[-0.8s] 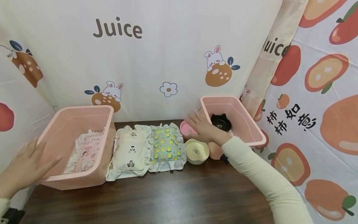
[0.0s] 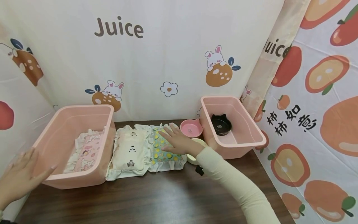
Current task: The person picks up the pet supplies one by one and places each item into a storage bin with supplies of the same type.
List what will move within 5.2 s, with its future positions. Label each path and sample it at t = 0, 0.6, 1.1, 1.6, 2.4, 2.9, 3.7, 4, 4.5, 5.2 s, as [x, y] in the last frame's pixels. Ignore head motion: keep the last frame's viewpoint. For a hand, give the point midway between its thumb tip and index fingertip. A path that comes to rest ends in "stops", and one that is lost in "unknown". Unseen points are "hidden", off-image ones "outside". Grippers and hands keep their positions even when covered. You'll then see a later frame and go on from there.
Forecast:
cream ruffled pillow with bear print: [131, 151] [131, 151] [131, 151] [131, 151] [130, 150] [129, 155] [131, 155] [132, 154] [131, 147] [122, 126]
right hand: [159, 141] [140, 153] [126, 163] [123, 161] [124, 156] [128, 163] [125, 161] [128, 159] [130, 148] [120, 128]

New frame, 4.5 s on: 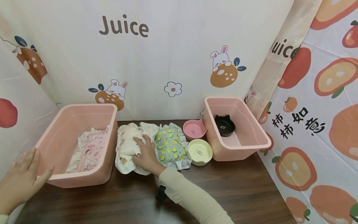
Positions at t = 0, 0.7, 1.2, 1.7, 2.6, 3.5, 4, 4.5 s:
cream ruffled pillow with bear print: [135, 147] [126, 126] [97, 129] [88, 137] [90, 143] [85, 147] stops
right hand: [133, 148] [124, 129] [94, 131] [84, 138] [91, 140] [75, 162] [75, 160] [90, 145]

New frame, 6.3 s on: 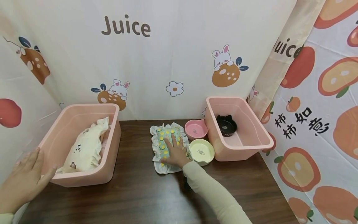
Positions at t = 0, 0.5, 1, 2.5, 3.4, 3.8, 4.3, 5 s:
lemon-print ruffled pillow: [170, 146] [171, 146] [170, 146] [115, 121] [92, 134] [96, 140] [94, 139] [87, 141]
right hand: [162, 150] [163, 149] [162, 148] [104, 123] [76, 138] [82, 149] [88, 143] [78, 154]

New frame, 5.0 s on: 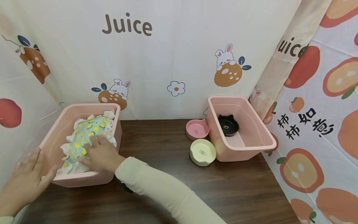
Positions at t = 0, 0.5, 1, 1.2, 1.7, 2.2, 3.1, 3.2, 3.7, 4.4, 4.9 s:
left hand: [46, 160] [46, 161] [46, 160] [46, 160] [46, 161] [46, 159] [45, 159] [47, 157] [101, 134] [161, 124] [201, 125]
right hand: [78, 154] [83, 163] [81, 167] [79, 163] unknown

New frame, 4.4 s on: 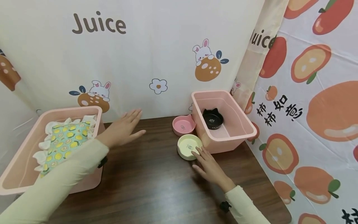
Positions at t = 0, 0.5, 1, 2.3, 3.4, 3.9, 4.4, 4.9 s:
pale yellow pet bowl: [190, 147] [190, 147] [190, 147] [190, 147] [192, 149] [195, 156] [210, 162] [229, 161]
left hand: [143, 122] [182, 120] [200, 120] unknown
right hand: [193, 160] [190, 160] [191, 161] [194, 163] [192, 162] [198, 171] [214, 179] [234, 178]

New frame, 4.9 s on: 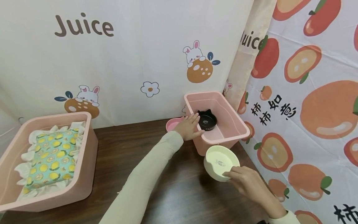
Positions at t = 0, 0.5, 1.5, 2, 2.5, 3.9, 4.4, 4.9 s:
pale yellow pet bowl: [222, 163] [230, 148] [219, 119] [213, 128] [211, 131] hidden hidden [211, 135]
right hand: [227, 180] [236, 166] [223, 129] [221, 134] [221, 137] unknown

